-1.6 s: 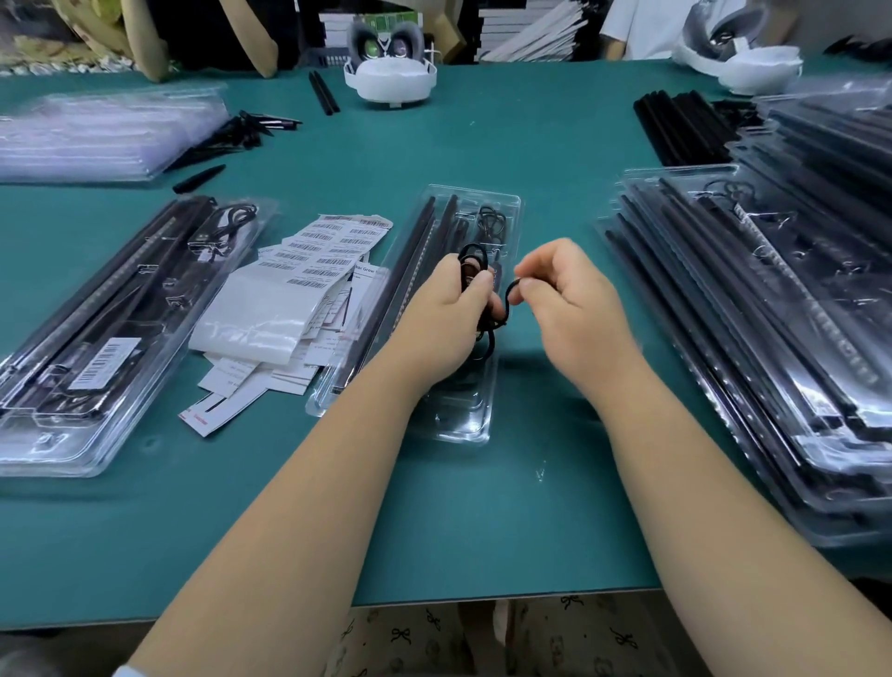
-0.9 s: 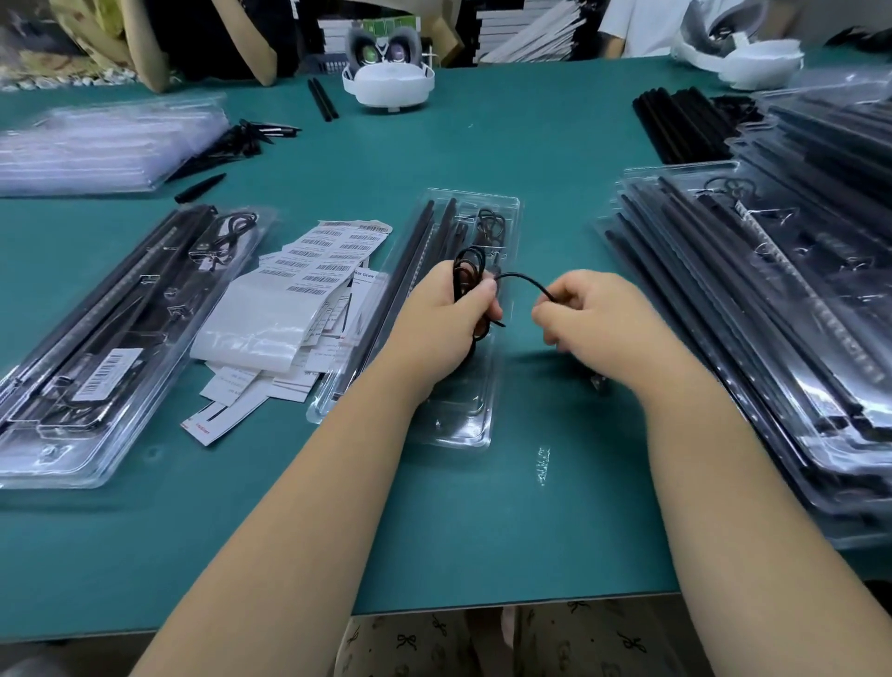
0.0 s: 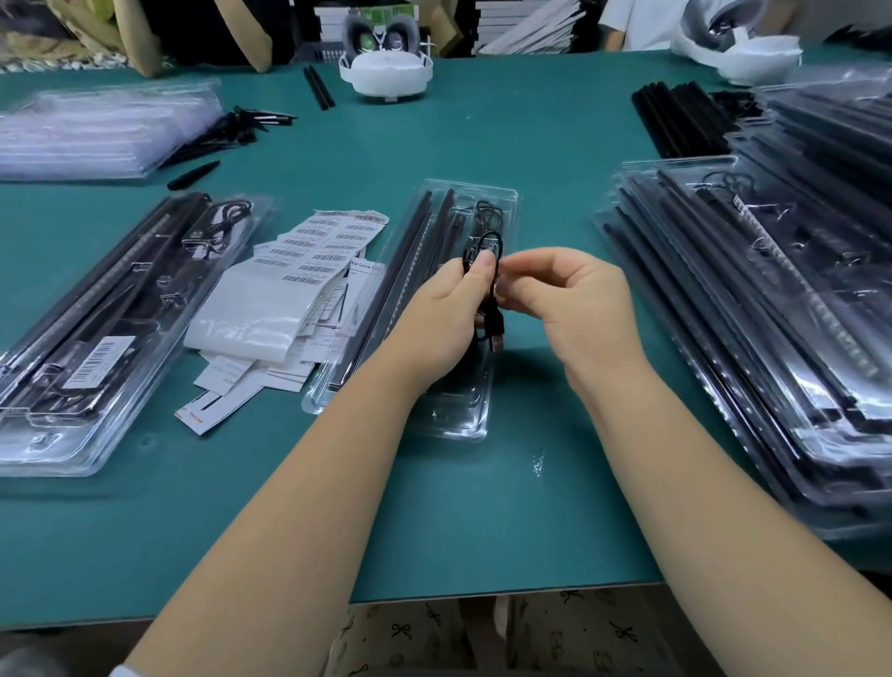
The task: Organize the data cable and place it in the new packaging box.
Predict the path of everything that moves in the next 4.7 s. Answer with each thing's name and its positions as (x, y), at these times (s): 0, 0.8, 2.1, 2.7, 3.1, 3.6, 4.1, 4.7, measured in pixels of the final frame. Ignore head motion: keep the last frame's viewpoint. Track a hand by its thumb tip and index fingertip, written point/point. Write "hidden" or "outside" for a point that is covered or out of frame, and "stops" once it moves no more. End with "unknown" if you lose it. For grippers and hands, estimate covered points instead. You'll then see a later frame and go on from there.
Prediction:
black coiled USB cable: (488, 288) (489, 290) (515, 320) (480, 350) (467, 353) stops
clear plastic blister package with black rods: (422, 303) (422, 303) (440, 294) stops
left hand: (483, 245)/(491, 291) (497, 251)/(496, 293) (466, 318)/(455, 325) (490, 393)/(460, 348) (494, 397)/(477, 332) (490, 398)/(478, 335) (482, 404)/(485, 337) (404, 299)/(422, 292)
right hand: (503, 280)/(501, 256) (496, 276)/(498, 239) (515, 286)/(515, 303) (472, 293)/(508, 327) (475, 311)/(507, 294) (488, 322)/(489, 294) (489, 314)/(490, 306) (521, 310)/(494, 279)

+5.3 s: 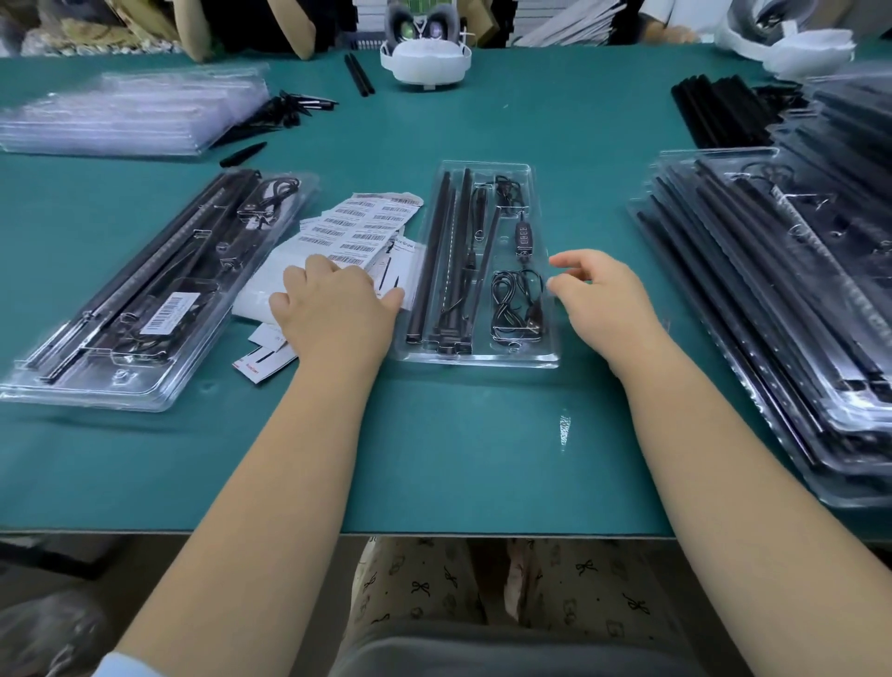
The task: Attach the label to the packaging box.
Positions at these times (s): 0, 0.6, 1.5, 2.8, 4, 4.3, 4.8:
small white label card: hidden (520, 263) (607, 303) (526, 303) (513, 300) stops
left hand: (390, 280)/(361, 285) (494, 288)/(479, 294) (517, 318)/(493, 328) (530, 355)/(518, 300) (524, 353)/(514, 305) stops
right hand: (556, 275)/(545, 255) (530, 239)/(523, 272) (606, 291)/(595, 293) (525, 313)/(522, 273) (526, 294)/(526, 294) (553, 289)/(558, 259) (528, 288)/(542, 335)

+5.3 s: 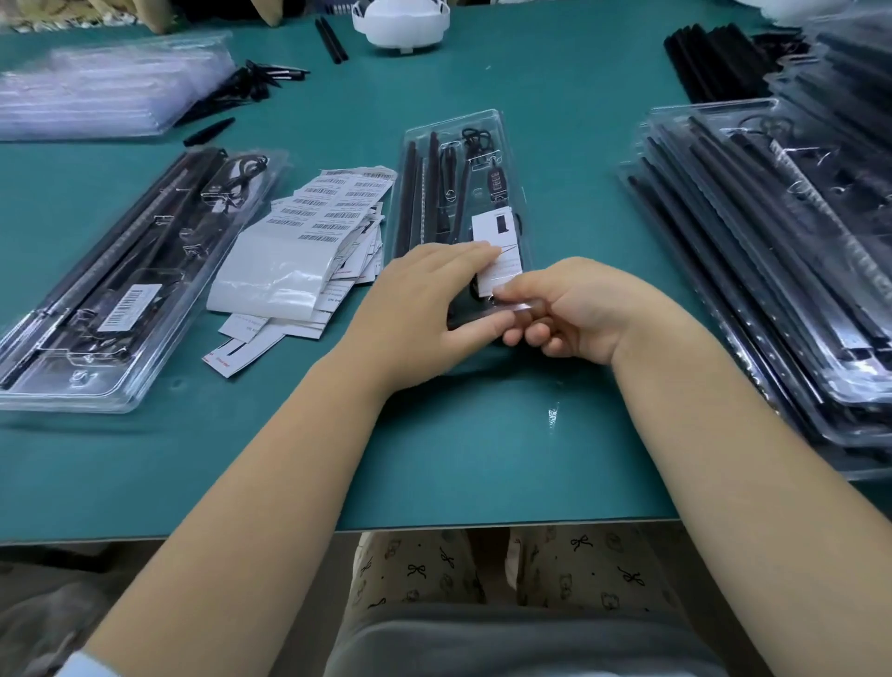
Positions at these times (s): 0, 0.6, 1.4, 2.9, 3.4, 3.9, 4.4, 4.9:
small white label card: (498, 250) (507, 234) (504, 226) (503, 257) (494, 252) (494, 245) (494, 226) (498, 217)
left hand: (506, 315)/(493, 251) (481, 293)/(491, 239) (485, 282)/(492, 237) (505, 306)/(497, 284) (492, 283)/(484, 279) (512, 325)/(507, 263) (498, 297)/(482, 262) (475, 304)/(490, 247)
right hand: (489, 293)/(494, 313) (489, 275)/(498, 283) (503, 263)/(518, 278) (570, 267)/(546, 264) (506, 283)/(528, 281) (548, 272)/(548, 300) (490, 274)/(507, 295) (506, 265)/(515, 284)

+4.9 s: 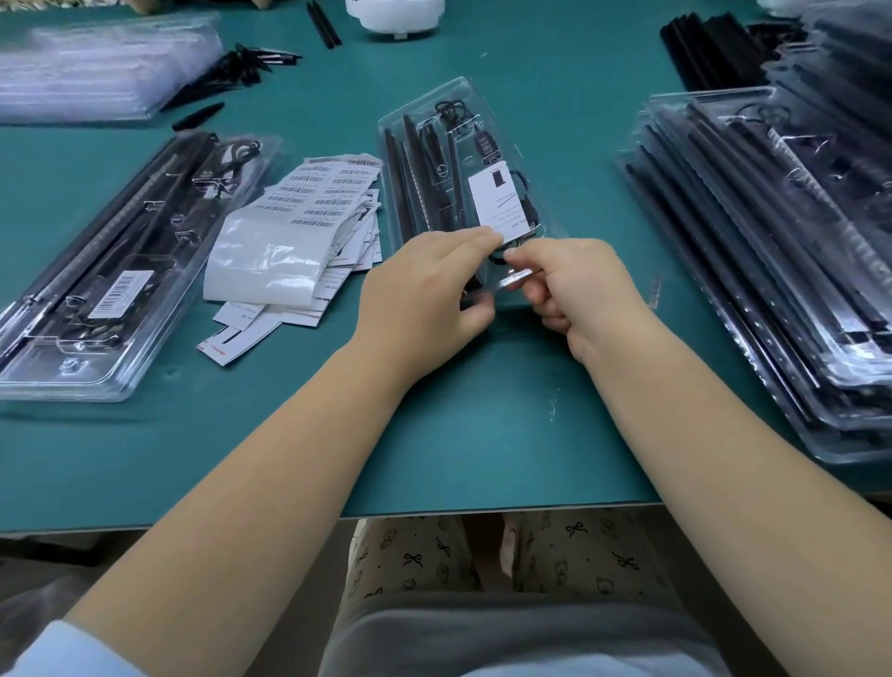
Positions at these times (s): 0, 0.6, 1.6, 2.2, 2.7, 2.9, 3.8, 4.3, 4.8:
black coiled USB cable: (521, 221) (519, 304) (519, 304) (519, 304) (519, 304) (519, 304) (519, 304) (519, 304) hidden
clear plastic blister package with black rods: (457, 193) (457, 225) (457, 227) (454, 230) (465, 229) stops
small white label card: (499, 202) (496, 254) (499, 247) (497, 244) (504, 258) stops
left hand: (475, 292)/(490, 234) (542, 331)/(506, 294) (518, 295)/(496, 292) (519, 290)/(500, 288) (539, 325)/(529, 284) (541, 324)/(530, 282) (506, 350)/(501, 288) (506, 326)/(506, 293) (505, 306)/(498, 314)
right hand: (506, 252)/(516, 271) (557, 237)/(552, 253) (556, 207)/(528, 230) (549, 195)/(508, 246) (543, 255)/(552, 288) (533, 245)/(523, 263) (550, 250)/(538, 235) (566, 253)/(544, 250) (509, 385)/(491, 300)

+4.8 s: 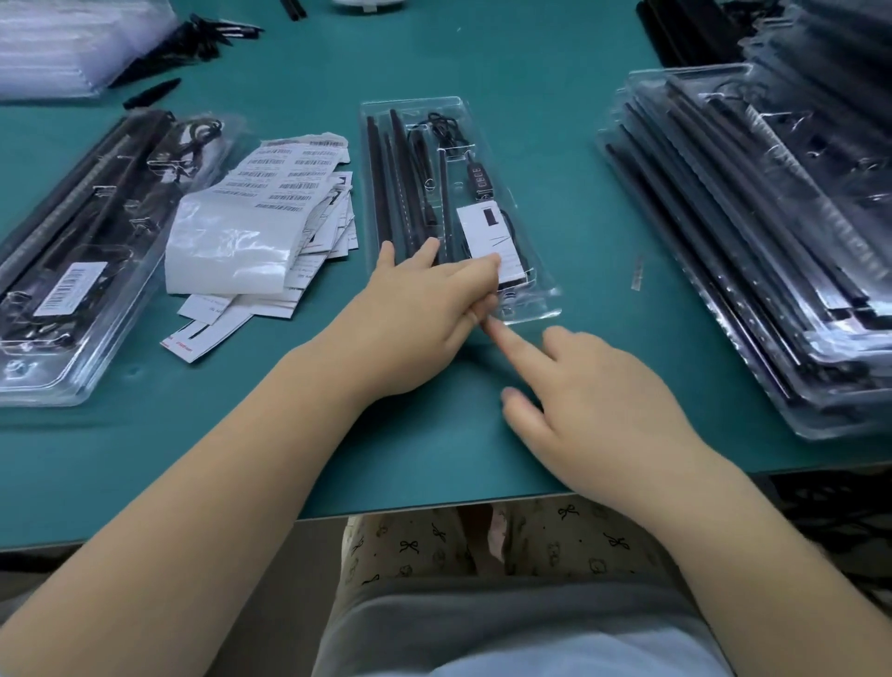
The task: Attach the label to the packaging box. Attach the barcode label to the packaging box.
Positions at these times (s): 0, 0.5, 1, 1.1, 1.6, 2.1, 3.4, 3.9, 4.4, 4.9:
black coiled USB cable: hidden hidden hidden hidden hidden (529, 249) (442, 262) (474, 353) stops
clear plastic blister package with black rods: (443, 212) (443, 210) (443, 210) (437, 205) (443, 195) (455, 193) (483, 188) (518, 292) stops
small white label card: (491, 241) (490, 239) (490, 239) (489, 232) (496, 217) (506, 209) (443, 226) (433, 299) (433, 299) hidden
sheet of barcode stickers: (252, 215) (252, 215) (252, 215) (252, 215) (252, 215) (252, 215) (252, 215) (252, 215) (282, 201) (441, 153)
left hand: (488, 291)/(481, 300) (490, 291)/(485, 284) (503, 325)/(508, 258) (503, 313)/(508, 251) (514, 294)/(491, 201) (519, 291)/(493, 238) (446, 244)/(443, 239) (425, 234)/(397, 224) (308, 240)/(282, 209) (474, 239)/(469, 221)
right hand: (494, 373)/(474, 285) (472, 333)/(465, 278) (562, 293)/(562, 322) (542, 269)/(538, 311) (496, 269)/(523, 286) (513, 262)/(531, 274) (530, 202)/(522, 213) (548, 242)/(565, 200) (520, 257)/(506, 194) (453, 186)/(440, 229)

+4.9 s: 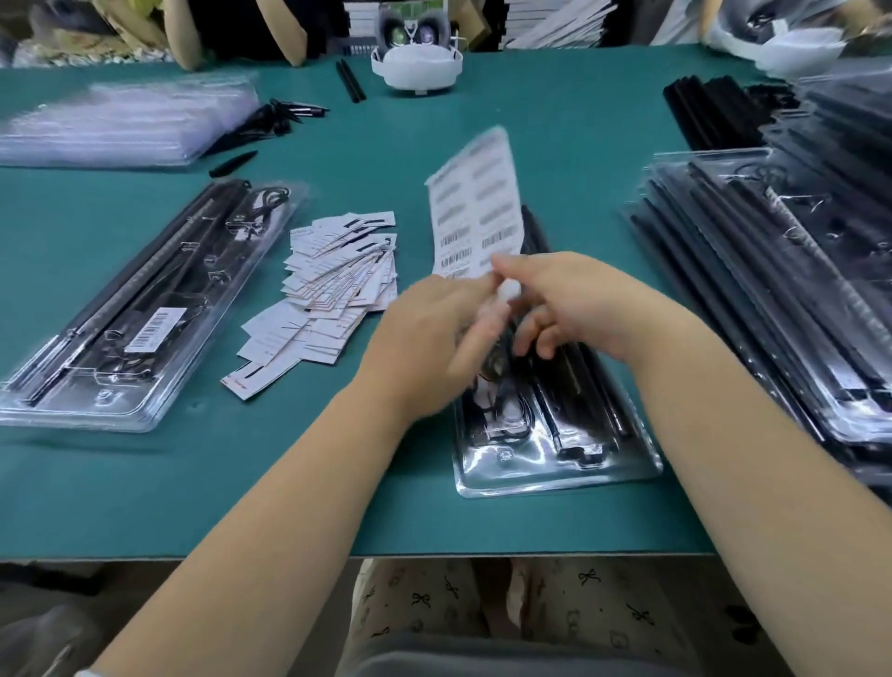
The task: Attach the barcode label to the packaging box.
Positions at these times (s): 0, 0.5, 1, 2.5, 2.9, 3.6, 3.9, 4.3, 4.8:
sheet of barcode stickers: (477, 230) (479, 306) (476, 328) (466, 341) (466, 341) (459, 333) (451, 328) (476, 330) (414, 230)
white barcode sticker: hidden hidden hidden (509, 305) (521, 320) (527, 264) (535, 262) (530, 267) (542, 262)
left hand: (502, 304)/(499, 286) (477, 290)/(479, 274) (468, 297)/(478, 299) (487, 280)/(450, 274) (494, 282)/(442, 257) (532, 355)/(486, 309) (458, 301)/(419, 264) (465, 321)/(418, 261) (368, 265)/(365, 223)
right hand: (486, 256)/(472, 292) (498, 307)/(495, 312) (496, 316)/(484, 327) (504, 280)/(510, 310) (497, 300)/(480, 325) (541, 250)/(531, 259) (559, 248)/(541, 259) (551, 253)/(537, 257) (558, 249)/(539, 254)

